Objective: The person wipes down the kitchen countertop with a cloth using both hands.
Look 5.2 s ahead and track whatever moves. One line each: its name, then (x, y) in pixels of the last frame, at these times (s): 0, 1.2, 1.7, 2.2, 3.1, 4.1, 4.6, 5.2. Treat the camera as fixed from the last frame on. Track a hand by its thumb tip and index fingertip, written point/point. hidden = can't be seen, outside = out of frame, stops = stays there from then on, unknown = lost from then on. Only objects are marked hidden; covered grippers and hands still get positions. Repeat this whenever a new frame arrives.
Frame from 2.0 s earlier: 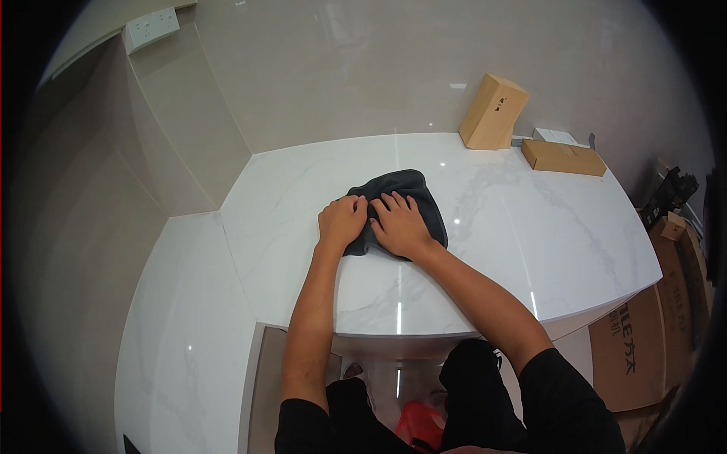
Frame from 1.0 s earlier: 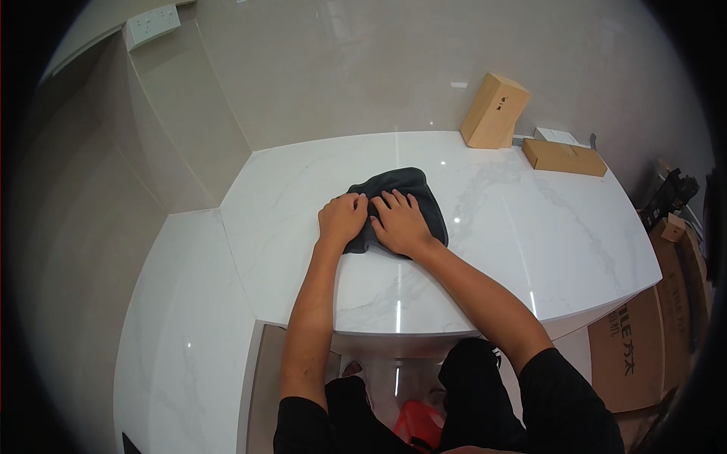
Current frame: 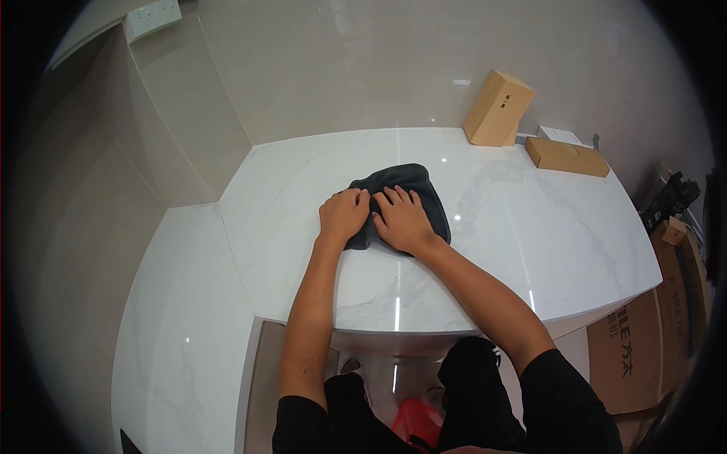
dark gray cloth: (396, 209) (397, 209) (395, 218) (391, 211) (398, 237) (381, 186) (387, 193) (415, 254)
left hand: (365, 192)/(360, 201) (369, 192)/(362, 194) (372, 200)/(368, 207) (374, 197)/(367, 196) (384, 222)/(375, 225) (361, 169)/(355, 176) (371, 186)/(362, 180) (392, 266)/(386, 239)

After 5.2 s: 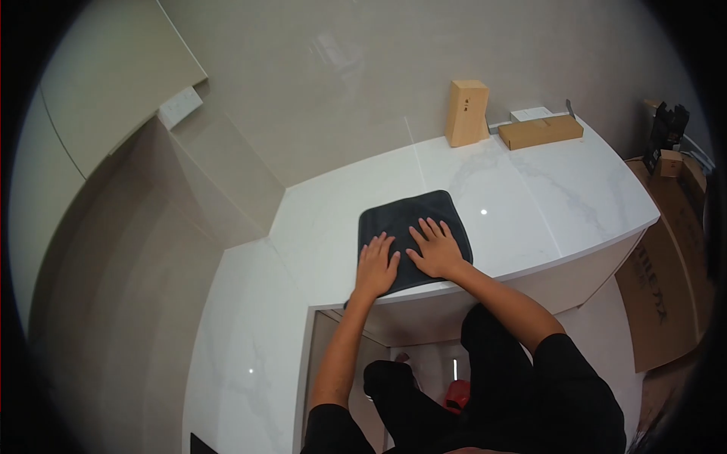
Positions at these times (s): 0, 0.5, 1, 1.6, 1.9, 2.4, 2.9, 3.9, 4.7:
dark gray cloth: (412, 242) (405, 225) (393, 189) (414, 248) (411, 244) (396, 203) (391, 192) (444, 231) (434, 178)
left hand: (396, 253)/(390, 236) (392, 233)/(386, 217) (385, 195)/(377, 185) (408, 263)/(396, 243) (405, 253)/(392, 235) (387, 208)/(378, 196) (383, 197)/(376, 187) (439, 243)/(430, 222) (429, 182)/(423, 172)
right hand: (410, 252)/(415, 227) (403, 227)/(407, 206) unknown

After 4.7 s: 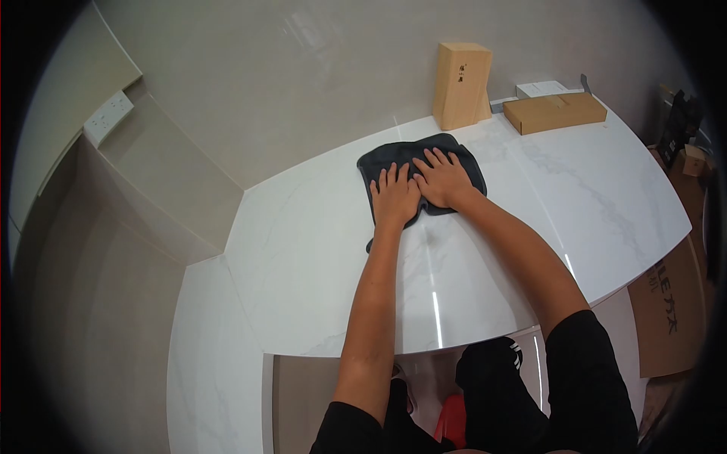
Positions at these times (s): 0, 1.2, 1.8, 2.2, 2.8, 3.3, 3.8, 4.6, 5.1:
dark gray cloth: (420, 175) (502, 301) (499, 192) (489, 170) (504, 203) (507, 246) (493, 207) (493, 179) (521, 268)
left hand: (412, 181)/(404, 166) (496, 298)/(477, 312) (490, 195)/(481, 177) (486, 171)/(464, 153) (491, 205)/(481, 197) (493, 225)/(481, 234) (481, 196)/(469, 180) (477, 190)/(461, 159) (508, 279)/(500, 242)
right hand: (418, 177)/(418, 159) (506, 293)/(520, 296) (496, 188)/(500, 167) (489, 165)/(493, 147) (498, 203)/(509, 187) (504, 236)/(522, 237) (490, 184)/(501, 176) (490, 179)/(495, 159) (531, 278)/(538, 243)

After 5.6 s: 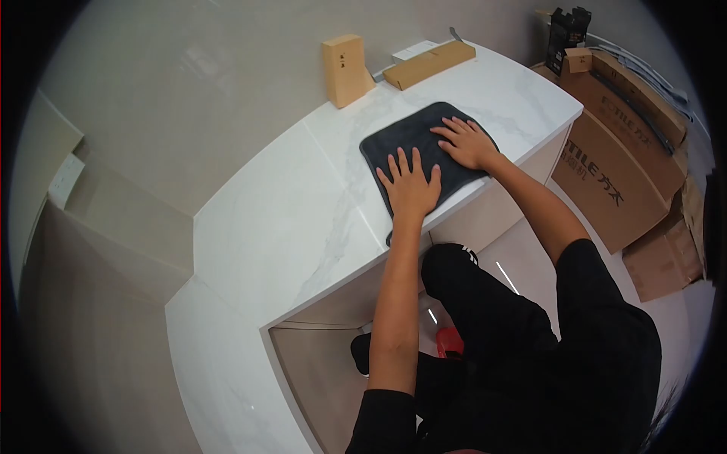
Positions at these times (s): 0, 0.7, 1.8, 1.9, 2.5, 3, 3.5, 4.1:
dark gray cloth: (427, 158) (419, 120) (445, 140) (441, 133) (438, 119) (392, 192) (240, 339) (256, 317)
left hand: (435, 169)/(412, 151) (424, 129)/(407, 118) (457, 155)/(429, 137) unknown
right hand: (441, 145)/(436, 131) (426, 110)/(426, 99) (456, 136)/(451, 118) (452, 127)/(447, 111) (446, 115)/(443, 102) (397, 193)/(389, 170) (245, 347)/(231, 333) unknown

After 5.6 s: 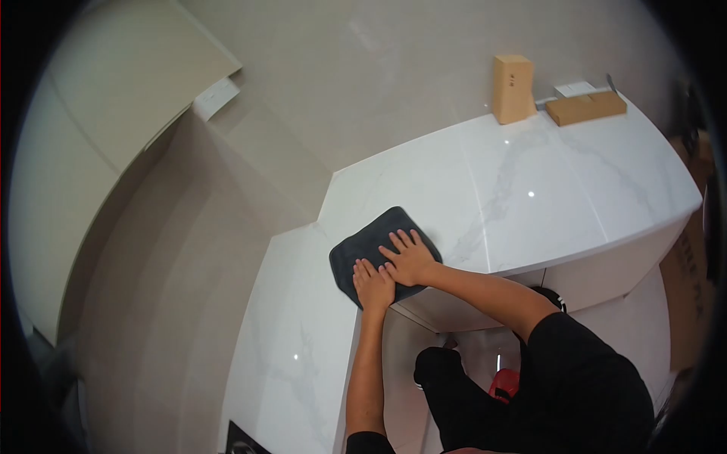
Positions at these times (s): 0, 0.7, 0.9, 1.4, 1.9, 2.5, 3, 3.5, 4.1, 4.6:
dark gray cloth: (383, 257) (376, 233) (376, 230) (376, 230) (407, 251) (411, 230) (403, 211) (420, 246) (421, 229) (415, 199)
left hand: (382, 265)/(362, 259) (373, 231)/(357, 226) (372, 229)/(357, 225) (376, 230)/(361, 227) (413, 254)/(393, 244) (411, 226)/(395, 217) (403, 208)/(388, 202) (433, 248)/(414, 236) (428, 227)/(414, 214) (417, 195)/(407, 187)
right hand: (388, 264)/(384, 245) (378, 228)/(376, 216) (378, 228)/(376, 215) (380, 228)/(377, 215) (418, 251)/(411, 235) (418, 226)/(411, 211) (410, 206)/(407, 192) (436, 245)/(428, 227) (434, 225)/(426, 208) (421, 193)/(420, 178)

